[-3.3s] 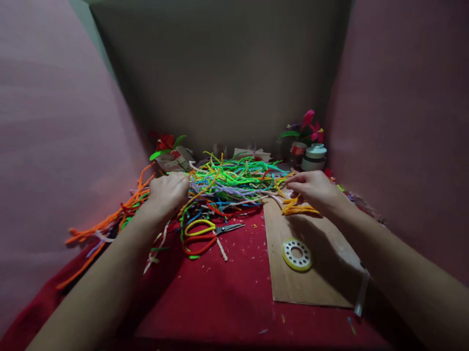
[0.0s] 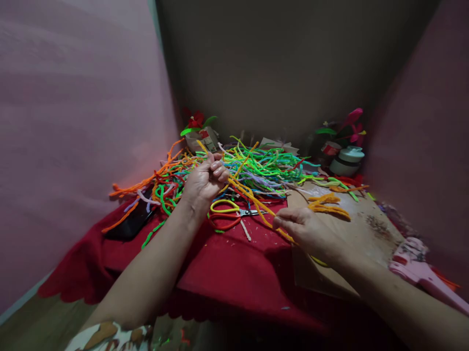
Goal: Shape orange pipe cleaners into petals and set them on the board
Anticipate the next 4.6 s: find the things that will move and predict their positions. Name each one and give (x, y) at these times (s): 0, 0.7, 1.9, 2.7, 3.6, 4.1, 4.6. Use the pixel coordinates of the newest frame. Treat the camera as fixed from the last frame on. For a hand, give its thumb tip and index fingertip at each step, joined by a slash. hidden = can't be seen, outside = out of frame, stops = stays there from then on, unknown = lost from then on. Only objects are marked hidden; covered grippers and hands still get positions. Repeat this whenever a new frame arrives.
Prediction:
scissors with red and yellow handles: (236, 214) (236, 214) (237, 213) (247, 211) (248, 215) (242, 204) (235, 191)
orange pipe cleaner: (256, 202) (267, 198) (274, 199) (284, 205) (286, 207) stops
left hand: (218, 157)/(218, 153) (235, 162)/(246, 166) (233, 216)/(231, 213) (236, 214)/(242, 213) (236, 218)/(239, 220) unknown
right hand: (275, 219)/(280, 232) (281, 220)/(276, 226) (287, 211)/(282, 217) (290, 214)/(291, 219) (290, 214)/(291, 219) (289, 217)/(294, 224) (289, 217)/(286, 217)

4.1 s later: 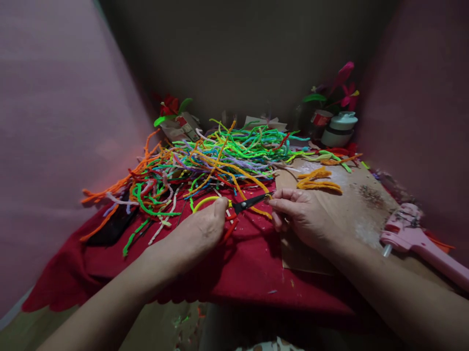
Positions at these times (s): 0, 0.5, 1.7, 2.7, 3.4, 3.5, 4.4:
scissors with red and yellow handles: (217, 195) (205, 182) (230, 185) (233, 186) (246, 203) stops
orange pipe cleaner: (267, 191) (267, 195) (263, 224) (257, 210) (273, 186) stops
right hand: (269, 202)/(275, 209) (269, 203)/(266, 203) (255, 214)/(254, 221) (258, 211)/(258, 216) (276, 194)/(281, 198) (275, 195)/(280, 199) (275, 194)/(278, 195)

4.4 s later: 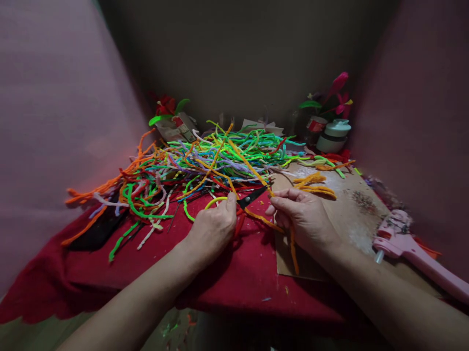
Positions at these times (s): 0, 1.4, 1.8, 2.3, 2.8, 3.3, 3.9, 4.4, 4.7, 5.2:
scissors with red and yellow handles: (239, 206) (210, 224) stops
orange pipe cleaner: (270, 191) (268, 189) (259, 197) (248, 192) (254, 186) (253, 197) (326, 189) (342, 195) (341, 174) (319, 169)
right hand: (271, 198)/(275, 199) (274, 193)/(271, 198) (263, 202)/(262, 209) (264, 206)/(259, 214) (264, 203)/(259, 210) (265, 207)/(263, 223) (259, 196)/(253, 186) (264, 198)/(264, 199) (267, 195)/(267, 202) (267, 196)/(271, 205)

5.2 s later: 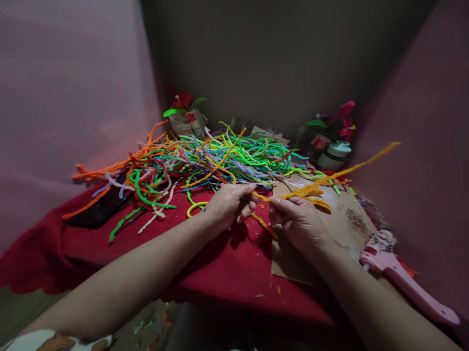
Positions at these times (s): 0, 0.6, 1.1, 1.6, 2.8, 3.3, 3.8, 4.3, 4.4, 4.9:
scissors with red and yellow handles: (199, 210) (220, 219) (228, 210) (230, 206) (231, 213) (233, 214) (220, 214) (202, 214) stops
orange pipe cleaner: (322, 181) (320, 184) (319, 187) (315, 188) (320, 187) (318, 184) (318, 187) (323, 185) (318, 183) (331, 203)
left hand: (252, 183)/(256, 199) (216, 222)/(214, 220) (217, 207)/(216, 216) (215, 209)/(222, 212) (222, 218)/(221, 225) (225, 218)/(223, 226) unknown
right hand: (272, 199)/(274, 208) (278, 197)/(278, 203) (279, 199)/(280, 206) (277, 203)/(281, 209) (274, 203)/(278, 209) (271, 206)/(275, 213) (275, 205)/(275, 209) (273, 206)/(275, 212) (274, 205)/(276, 210) (268, 208)/(266, 212)

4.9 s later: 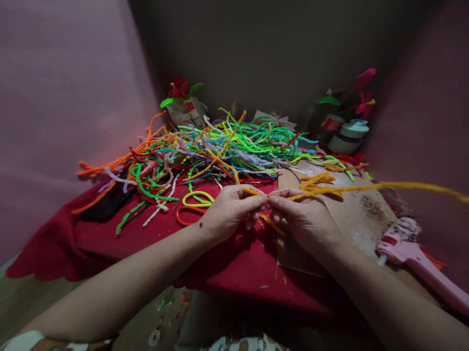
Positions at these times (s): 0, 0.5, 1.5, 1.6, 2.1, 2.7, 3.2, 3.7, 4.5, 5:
scissors with red and yellow handles: (199, 207) (199, 207) (213, 210) (212, 210) (211, 197) (224, 203) (223, 206) stops
orange pipe cleaner: (344, 189) (343, 216) (335, 185) (324, 184) (327, 186) (323, 184) (325, 181) (322, 178) (298, 188) (296, 189)
left hand: (269, 198)/(266, 203) (267, 207)/(267, 207) (206, 210)/(204, 211) (202, 209)/(201, 212) (200, 201)/(200, 202) (210, 206)/(219, 203) (210, 209)/(214, 212) (210, 207)/(212, 210) (208, 209)/(219, 202) (207, 207)/(214, 211)
right hand: (271, 197)/(270, 201) (268, 203)/(267, 205) (274, 201)/(279, 205) (274, 201)/(278, 204) (276, 200)/(280, 201) (275, 203)/(278, 204) (277, 205)/(277, 206) (275, 203)/(280, 205) (278, 211)/(286, 216) (277, 215)/(284, 217)

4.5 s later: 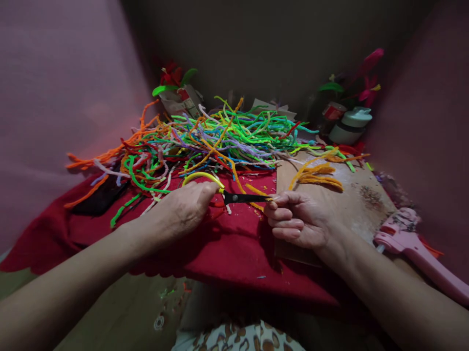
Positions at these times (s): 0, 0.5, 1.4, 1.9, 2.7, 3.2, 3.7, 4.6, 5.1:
scissors with red and yellow handles: (219, 198) (218, 199) (198, 190) stops
orange pipe cleaner: (296, 178) (294, 180) (309, 184) (271, 190) stops
left hand: (203, 201)/(215, 194) (202, 199)/(210, 204) (264, 183)/(268, 191) (221, 146)/(227, 154) (268, 181)/(270, 182) (266, 178)/(259, 187) (266, 180)/(258, 190) (266, 179)/(261, 188) (244, 183)/(242, 187)
right hand: (276, 203)/(283, 207) (275, 206)/(282, 209) (265, 190)/(262, 194) (292, 170)/(287, 171) (282, 181)/(286, 175) (267, 194)/(266, 196) (269, 197)/(268, 197) (274, 193)/(271, 196) (272, 189)/(272, 192)

